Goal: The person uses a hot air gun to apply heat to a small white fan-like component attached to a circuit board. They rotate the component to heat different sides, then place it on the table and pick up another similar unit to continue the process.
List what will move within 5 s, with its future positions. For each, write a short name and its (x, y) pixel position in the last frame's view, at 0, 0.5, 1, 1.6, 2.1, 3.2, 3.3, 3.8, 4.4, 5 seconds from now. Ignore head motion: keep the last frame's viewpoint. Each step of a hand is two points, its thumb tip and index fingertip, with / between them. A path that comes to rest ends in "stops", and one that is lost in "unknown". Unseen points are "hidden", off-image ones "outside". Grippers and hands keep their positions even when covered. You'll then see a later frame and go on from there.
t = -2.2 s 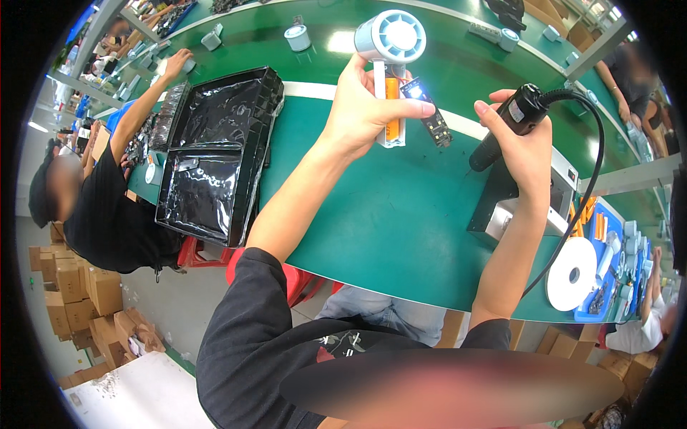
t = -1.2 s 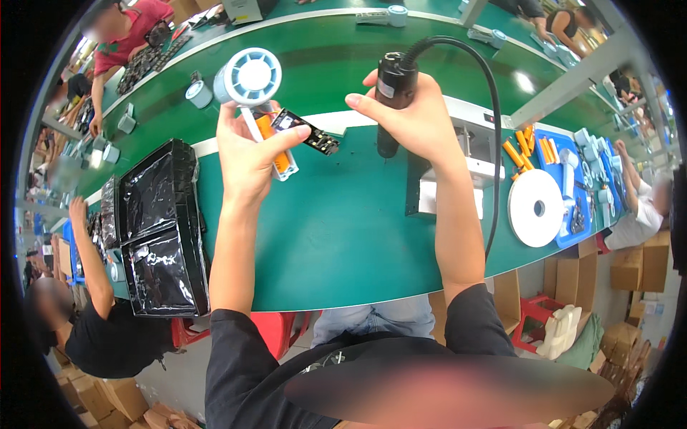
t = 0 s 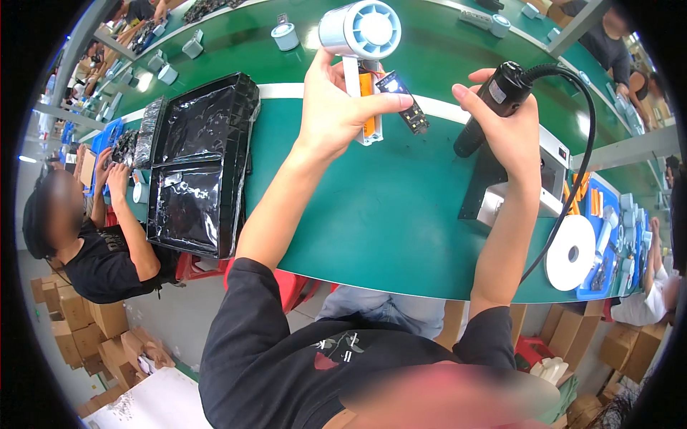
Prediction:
light blue handheld fan with circuit board: (366, 62) (367, 63) (385, 76) (384, 75) (379, 71) (383, 73) (384, 74) (383, 75) (380, 74) (388, 31)
black corded hot air gun: (495, 103) (495, 103) (495, 102) (495, 102) hidden (494, 102) (494, 102) (493, 102) (493, 101) (520, 109)
left hand: (410, 100)/(368, 47) (411, 104)/(371, 49) (413, 136)/(395, 60) (413, 134)/(390, 59) (412, 127)/(385, 56) (416, 128)/(387, 58) (415, 129)/(388, 58) (415, 131)/(389, 58) (412, 132)/(387, 59) (426, 77)/(404, 18)

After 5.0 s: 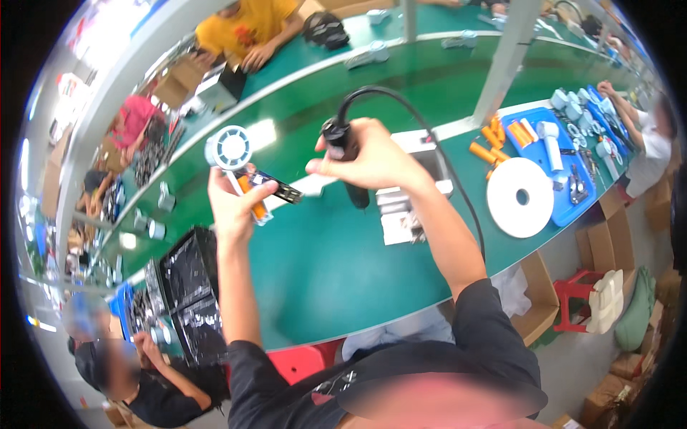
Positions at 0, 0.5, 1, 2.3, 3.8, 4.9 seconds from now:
light blue handheld fan with circuit board: (238, 169) (368, 7) outside (447, 14) (438, 20) (446, 18)
black corded hot air gun: (343, 152) (359, 167) (348, 198) hidden hidden hidden
left hand: (276, 181)/(244, 150) (366, 33)/(357, 2) (433, 8)/outside (458, 30)/(446, 24) (453, 29)/(436, 29) (457, 26)/(442, 25)
right hand: (311, 167)/(337, 157) (347, 196)/(353, 180) (361, 227)/(352, 202) (364, 202)/(347, 181) (367, 198)/(353, 184) (365, 208)/(354, 199)

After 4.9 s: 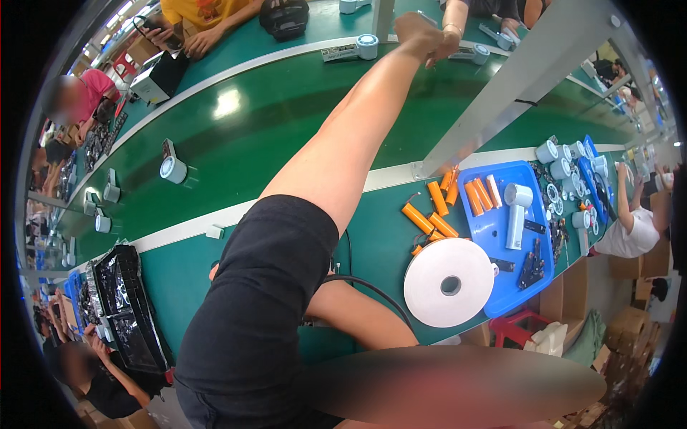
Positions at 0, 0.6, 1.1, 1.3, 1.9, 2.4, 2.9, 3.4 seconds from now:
black corded hot air gun: hidden (245, 299) (240, 281) (235, 284) (242, 279) stops
left hand: (442, 35)/(422, 30) (401, 43)/(394, 44) (175, 207)/(169, 187) (189, 192)/(173, 165) (170, 161)/(185, 137) (205, 220)/(200, 213) (211, 226)/(211, 229) (213, 225)/(214, 227)
right hand: (238, 297)/(229, 283) (247, 298)/(244, 280) (239, 316)/(223, 272) (237, 320)/(223, 273) (239, 314)/(224, 269) (235, 318)/(226, 273) (240, 320)/(222, 269) (240, 317)/(224, 267)

